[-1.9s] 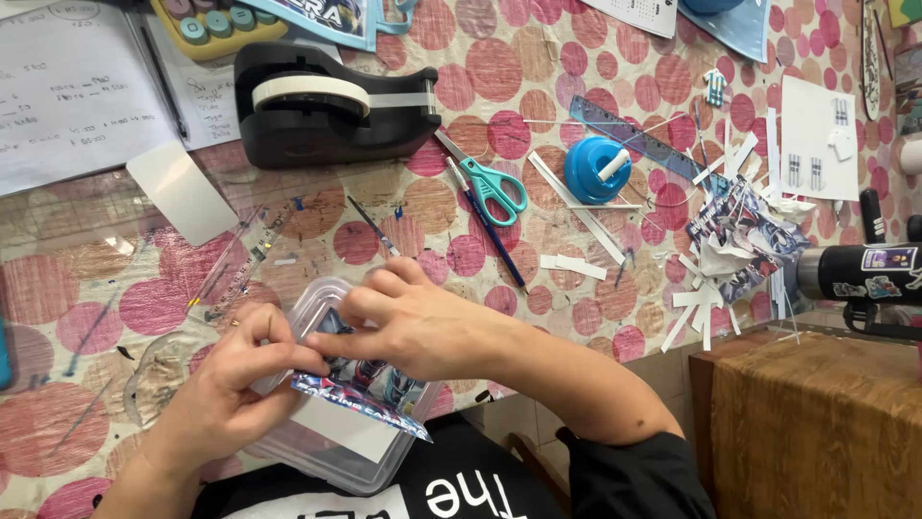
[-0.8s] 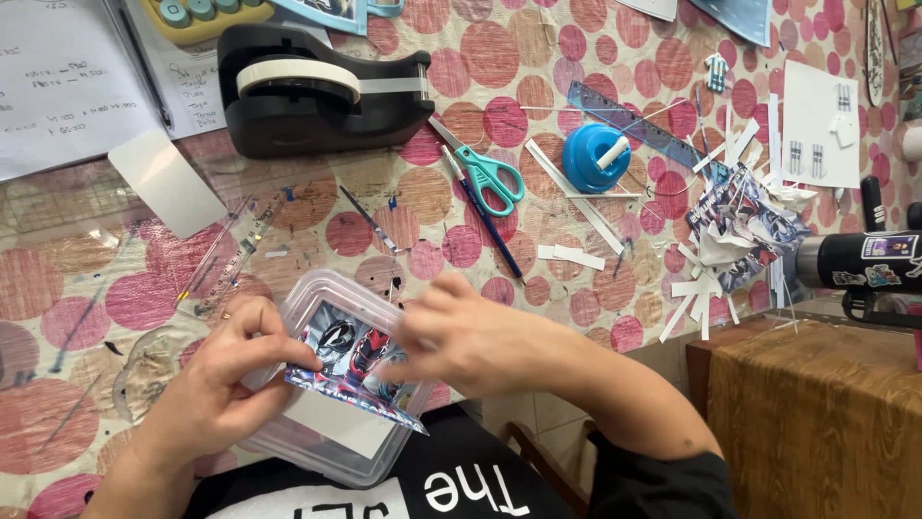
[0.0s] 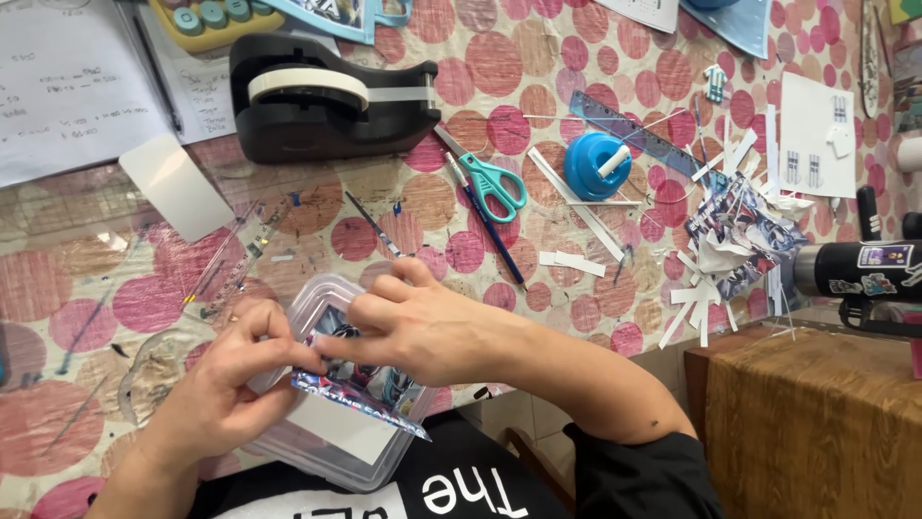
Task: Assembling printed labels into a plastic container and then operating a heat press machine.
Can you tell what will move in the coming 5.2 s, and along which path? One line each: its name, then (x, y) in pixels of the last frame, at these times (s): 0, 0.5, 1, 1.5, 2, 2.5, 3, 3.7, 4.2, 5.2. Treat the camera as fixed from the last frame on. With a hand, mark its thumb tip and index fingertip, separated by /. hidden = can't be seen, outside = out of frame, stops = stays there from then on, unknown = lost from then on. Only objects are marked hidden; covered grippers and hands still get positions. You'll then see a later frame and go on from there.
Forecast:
left hand: (295, 384)/(321, 369) (298, 381)/(322, 364) (297, 380)/(325, 369) (298, 384)/(325, 370) (295, 387)/(321, 372) (298, 382)/(321, 372) (301, 379)/(321, 370) (299, 378)/(322, 369) (299, 386)/(326, 370) (272, 456)/(311, 417)
right hand: (367, 347)/(321, 348) (378, 358)/(331, 352) (425, 392)/(384, 390) (432, 401)/(400, 351) (381, 349)/(322, 332) (381, 371)/(324, 356) (374, 371)/(314, 359) (406, 412)/(352, 377) (460, 415)/(407, 413) (452, 412)/(410, 425)

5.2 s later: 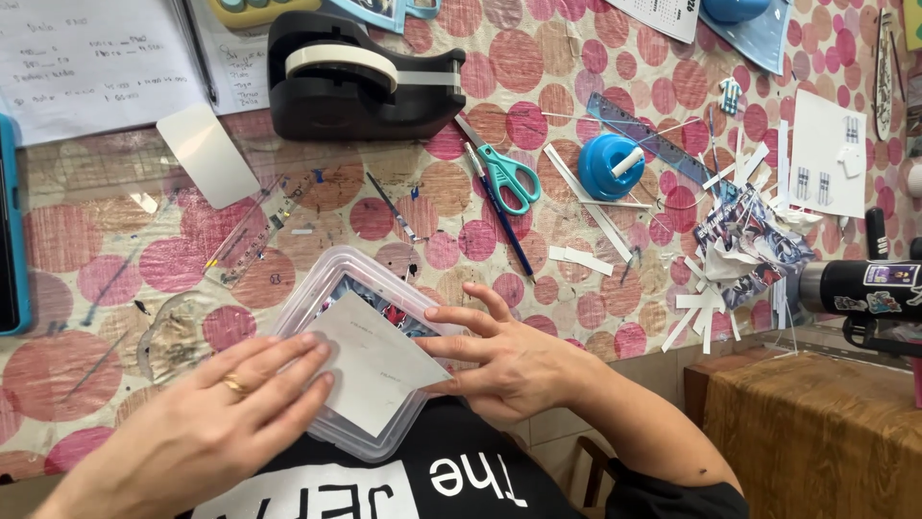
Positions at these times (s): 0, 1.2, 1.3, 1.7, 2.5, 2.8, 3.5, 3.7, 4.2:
printed Power Rangers sticker label: (372, 353) (364, 365) (363, 365) (370, 365) (371, 362) (367, 362) stops
left hand: (289, 412)/(328, 378) (319, 418)/(350, 386) (320, 417)/(348, 385) (321, 413)/(350, 384) (321, 419)/(350, 385) (320, 421)/(349, 387) (313, 422)/(343, 391) stops
right hand: (461, 386)/(420, 396) (362, 326)/(311, 317) (370, 325)/(370, 333) (398, 353)/(388, 350) (452, 398)/(461, 394) (447, 362)/(411, 358) (374, 343)/(383, 346) (386, 350)/(389, 351) (409, 393)/(382, 363)

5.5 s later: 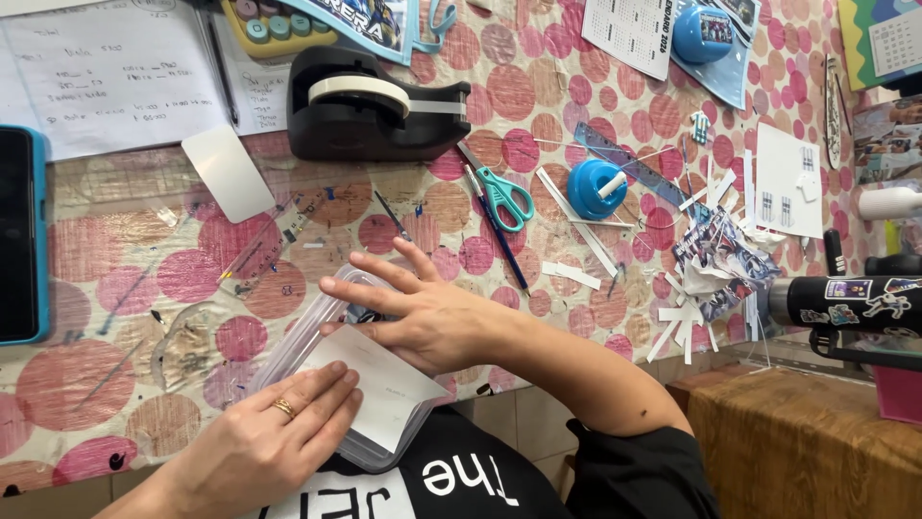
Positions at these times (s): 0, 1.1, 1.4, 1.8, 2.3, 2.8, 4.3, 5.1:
printed Power Rangers sticker label: (372, 378) (376, 369) (376, 368) (378, 367) (366, 371) (368, 371) (374, 359) (367, 369)
right hand: (368, 348)/(326, 330) (430, 401)/(440, 386) (455, 405)/(469, 408) (467, 381)/(451, 382) (384, 358)/(372, 349) (407, 364)/(411, 365) (456, 375)/(439, 373) (407, 363)/(395, 364)

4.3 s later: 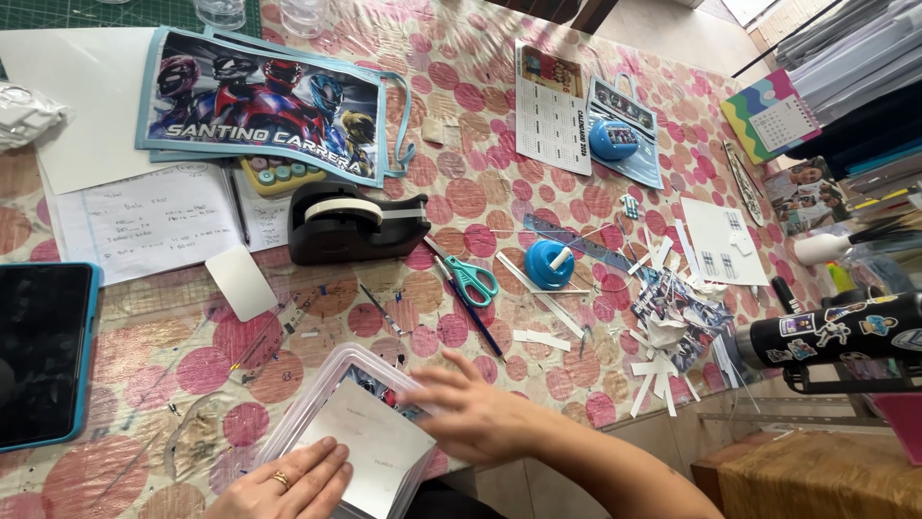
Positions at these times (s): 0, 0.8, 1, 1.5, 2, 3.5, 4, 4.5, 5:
right hand: (437, 436)/(422, 436) (392, 430)/(382, 434) (405, 445)/(386, 438) (427, 464)/(425, 456) (450, 473)/(423, 476) (399, 426)/(391, 433) (419, 459)/(413, 453) (452, 465)/(418, 474) (424, 423)/(384, 412)

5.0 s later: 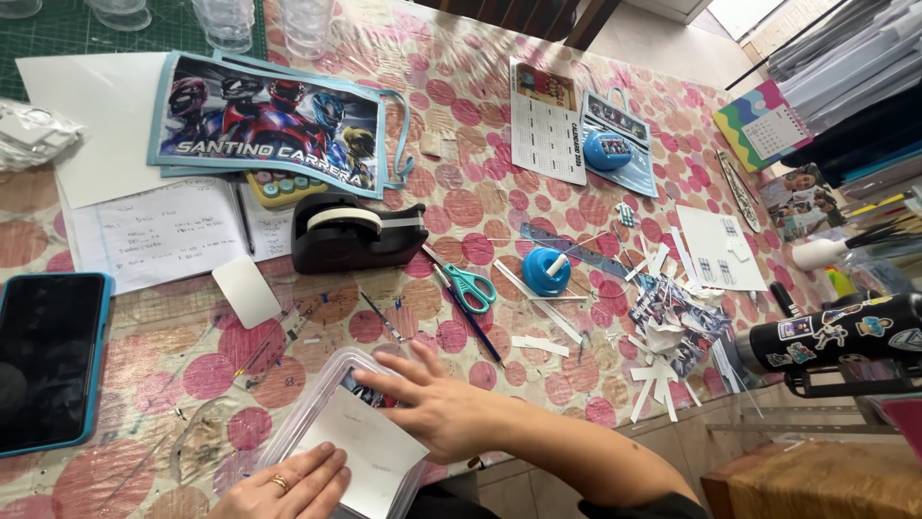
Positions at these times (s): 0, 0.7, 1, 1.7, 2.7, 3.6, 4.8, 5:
right hand: (424, 433)/(384, 422) (381, 431)/(373, 434) (405, 448)/(393, 447) (433, 477)/(436, 476) (394, 414)/(365, 411) (409, 436)/(397, 445) (431, 491)/(417, 482) (424, 479)/(419, 476)

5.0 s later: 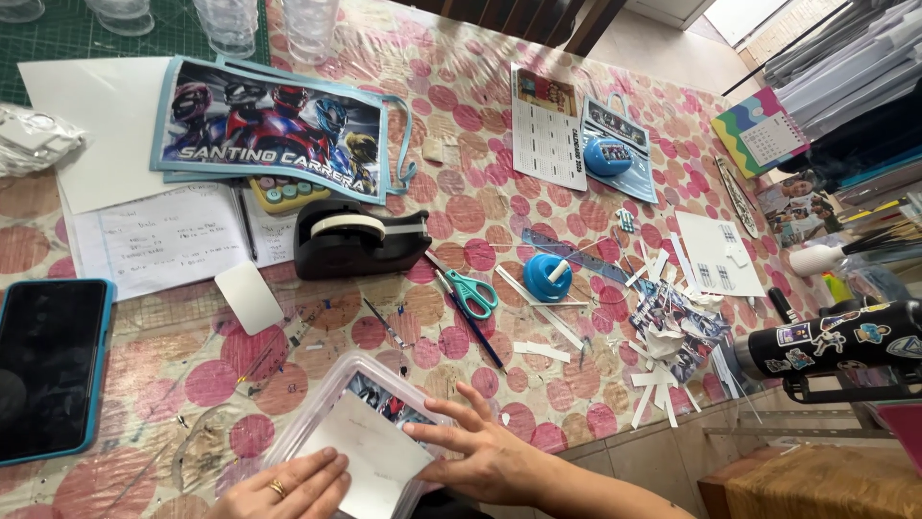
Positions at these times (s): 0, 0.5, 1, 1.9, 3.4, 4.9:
left hand: (334, 500)/(346, 475) (328, 484)/(352, 457) (342, 481)/(355, 455) (341, 469)/(359, 454) (345, 498)/(354, 461) (324, 494)/(350, 465)
right hand: (427, 484)/(422, 481) (429, 441)/(427, 445) (368, 411)/(327, 392) (402, 427)/(399, 431) (447, 445)/(436, 449) (410, 438)/(388, 439)

